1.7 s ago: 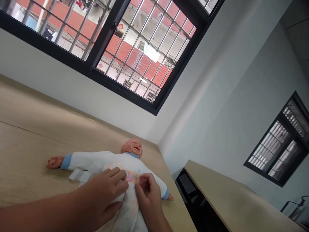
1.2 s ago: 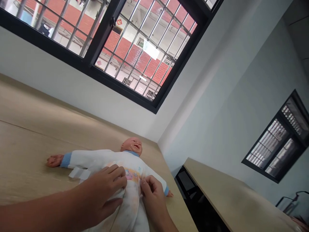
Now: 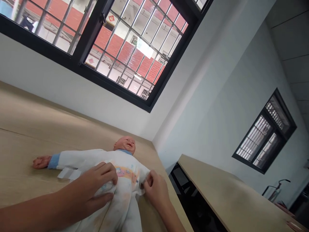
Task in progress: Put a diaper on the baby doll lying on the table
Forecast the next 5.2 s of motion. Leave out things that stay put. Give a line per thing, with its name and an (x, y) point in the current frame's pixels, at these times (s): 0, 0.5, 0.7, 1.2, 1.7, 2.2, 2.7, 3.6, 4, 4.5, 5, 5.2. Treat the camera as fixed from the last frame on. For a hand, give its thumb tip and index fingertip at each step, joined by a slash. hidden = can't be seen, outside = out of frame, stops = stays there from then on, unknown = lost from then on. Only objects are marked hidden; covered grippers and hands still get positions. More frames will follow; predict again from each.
white printed diaper: (116, 197) (110, 198) (106, 199) (106, 200) (105, 201) (102, 209) (106, 203) (106, 205) stops
left hand: (107, 191)/(113, 189) (108, 169)/(106, 173) (104, 163)/(99, 170) (103, 167)/(101, 171) (102, 164)/(100, 167) (105, 166)/(100, 170) (105, 168)/(102, 171) stops
right hand: (148, 184)/(149, 185) (131, 188)/(134, 175) (127, 216)/(129, 197) (136, 200)/(133, 175) (125, 217)/(123, 179) outside/(123, 223) (126, 196)/(127, 183) (127, 216)/(124, 191) (126, 222)/(124, 212) (127, 214)/(126, 203) (127, 213)/(127, 201) (127, 211)/(127, 201)

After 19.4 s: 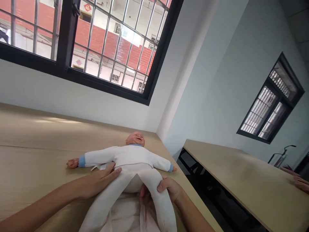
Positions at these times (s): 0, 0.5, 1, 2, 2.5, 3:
white printed diaper: (126, 211) (126, 211) (128, 193) (130, 172) (127, 172) (128, 179)
left hand: (120, 167)/(116, 174) (115, 187)/(119, 172) unknown
right hand: (157, 189)/(143, 190) (156, 194)/(151, 186) (150, 186)/(155, 177) (142, 156)/(141, 158) (146, 160)/(147, 163) (145, 160)/(148, 165)

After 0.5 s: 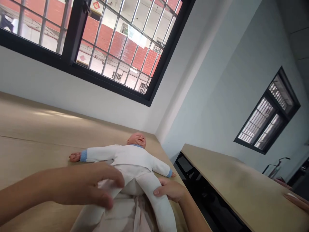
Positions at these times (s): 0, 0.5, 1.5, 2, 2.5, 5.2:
white printed diaper: (126, 213) (127, 194) (128, 173) (125, 173) (126, 180) (124, 181)
right hand: (153, 197)/(148, 189) (148, 189)/(153, 180) (141, 158)/(139, 159) (144, 161)/(145, 165) (144, 161)/(146, 167) (148, 176)/(147, 175)

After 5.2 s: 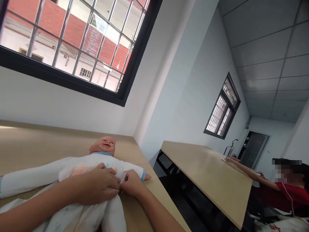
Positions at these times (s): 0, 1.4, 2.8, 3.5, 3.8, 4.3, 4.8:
white printed diaper: (80, 208) (80, 203) (87, 201) (86, 200) (83, 199) (81, 202) (71, 208)
left hand: (116, 189)/(111, 198) (115, 187)/(108, 194) (109, 187)/(122, 168) (108, 184)/(122, 164) (94, 172)/(99, 164) (67, 184)/(75, 160) (65, 191)/(73, 170)
right hand: (120, 188)/(119, 187) (125, 181)/(132, 173) (110, 182)/(107, 173) (116, 183)/(103, 180) (113, 185)/(100, 181) (117, 180)/(106, 183) (73, 186)/(58, 191)

